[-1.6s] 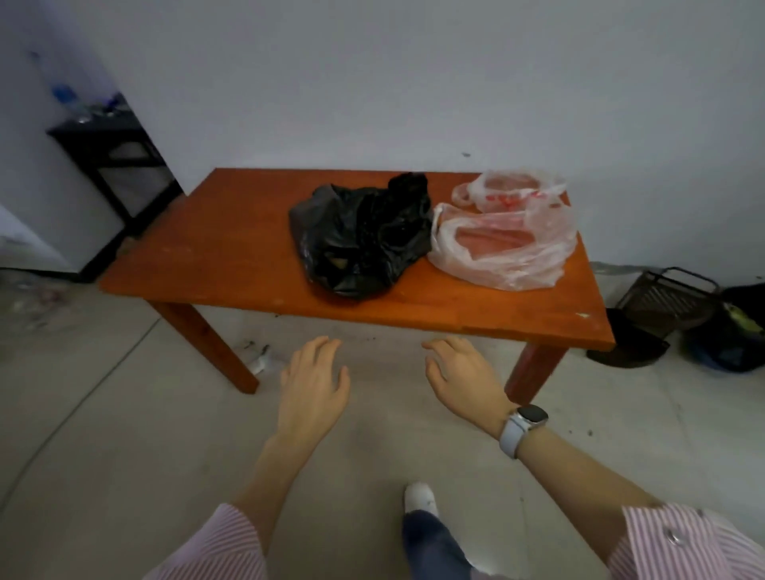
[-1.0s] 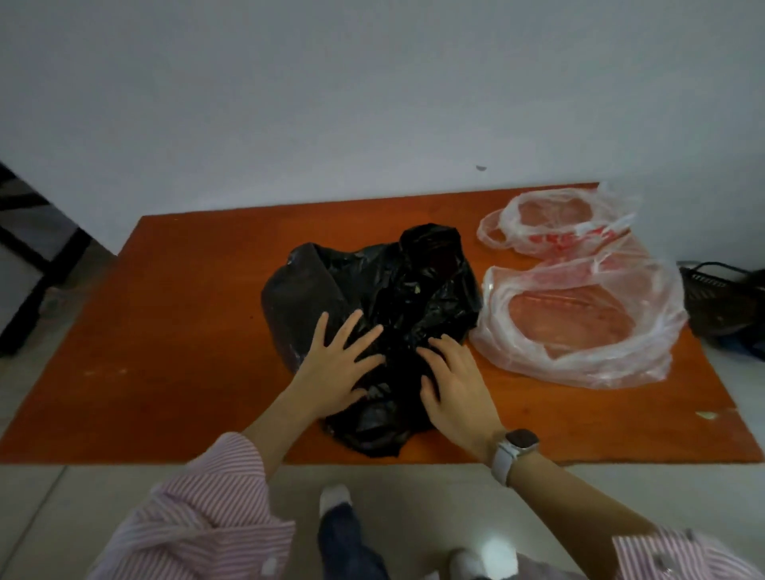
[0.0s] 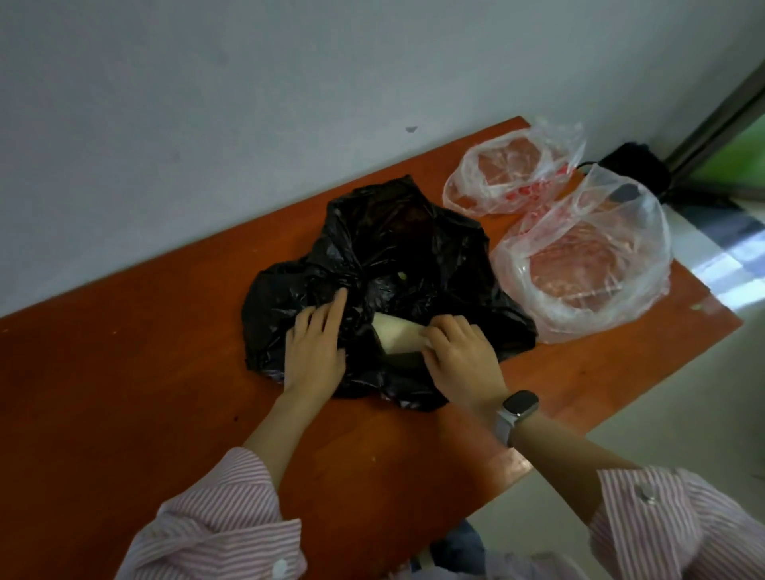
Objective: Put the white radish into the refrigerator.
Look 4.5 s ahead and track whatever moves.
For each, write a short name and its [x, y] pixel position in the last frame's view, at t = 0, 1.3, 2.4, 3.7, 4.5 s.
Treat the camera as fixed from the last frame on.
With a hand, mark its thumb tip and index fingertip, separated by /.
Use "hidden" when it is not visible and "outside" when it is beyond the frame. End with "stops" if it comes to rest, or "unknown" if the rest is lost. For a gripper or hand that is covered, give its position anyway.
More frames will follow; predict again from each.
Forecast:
white radish: [404, 336] [322, 310] [346, 308] outside hidden
black plastic bag: [385, 293] [390, 293] [377, 298] outside hidden
left hand: [339, 350]/[341, 286] [275, 311]/[277, 292] [258, 270]/[262, 262] outside unknown
right hand: [426, 346]/[427, 336] [322, 325]/[317, 291] [322, 319]/[341, 282] outside unknown

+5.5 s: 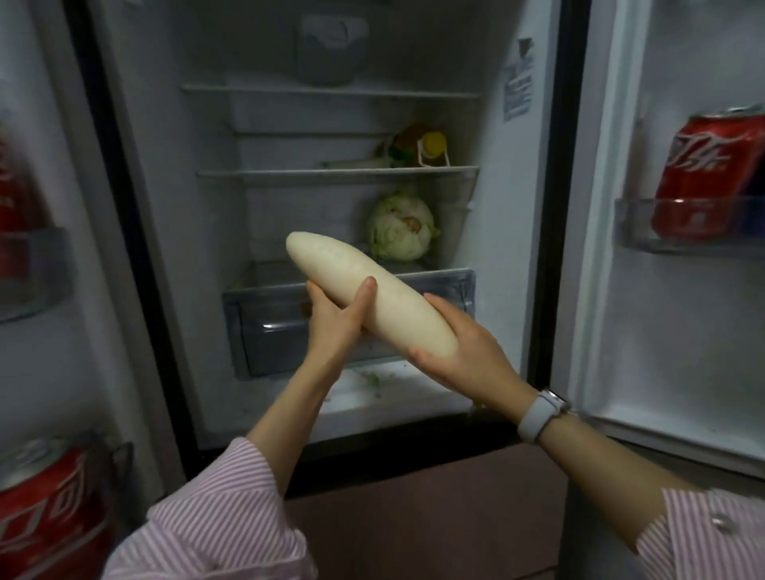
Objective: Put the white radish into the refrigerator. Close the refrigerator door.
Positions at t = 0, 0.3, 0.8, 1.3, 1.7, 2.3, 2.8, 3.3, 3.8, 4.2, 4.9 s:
white radish: [373, 295] [352, 247] [337, 246] [351, 250] stops
refrigerator door with Coke and Pepsi cans: [681, 239] [681, 239] [681, 239] [681, 239] [681, 239] [681, 239] [639, 194] [665, 208] [577, 243] [496, 228] [506, 263]
left hand: [373, 279]/[328, 266] [341, 231]/[317, 225] [332, 264]/[316, 239] [332, 269]/[324, 268] [322, 253]/[314, 247] [558, 339]/[548, 320] [747, 403]/[761, 350] outside [631, 369]/[613, 281] [439, 361]/[404, 287] [267, 410]/[257, 371]
right hand: [408, 347]/[423, 288] [369, 272]/[383, 235] [348, 254]/[357, 230] [370, 251]/[372, 233] [382, 246]/[383, 232] [636, 345]/[606, 335] outside outside [722, 402]/[732, 331] [475, 381]/[450, 331] [363, 416]/[341, 389]

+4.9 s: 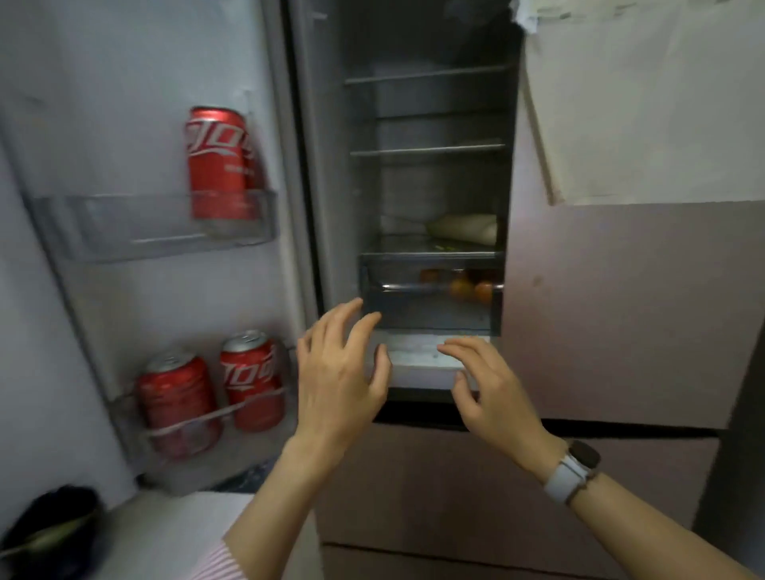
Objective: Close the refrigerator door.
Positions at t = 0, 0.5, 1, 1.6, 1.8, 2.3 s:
refrigerator door with red Coke cans: [161, 245] [161, 245] [193, 289] [362, 276] [357, 251] [359, 233]
left hand: [379, 345]/[374, 316] [50, 472]/[7, 424] [177, 453]/[82, 378] [406, 413]/[382, 338] [441, 378]/[403, 291] [449, 379]/[429, 273]
right hand: [456, 369]/[438, 345] [194, 453]/[185, 426] [348, 440]/[343, 387] [465, 384]/[469, 327] [473, 357]/[492, 293] [466, 346]/[473, 284]

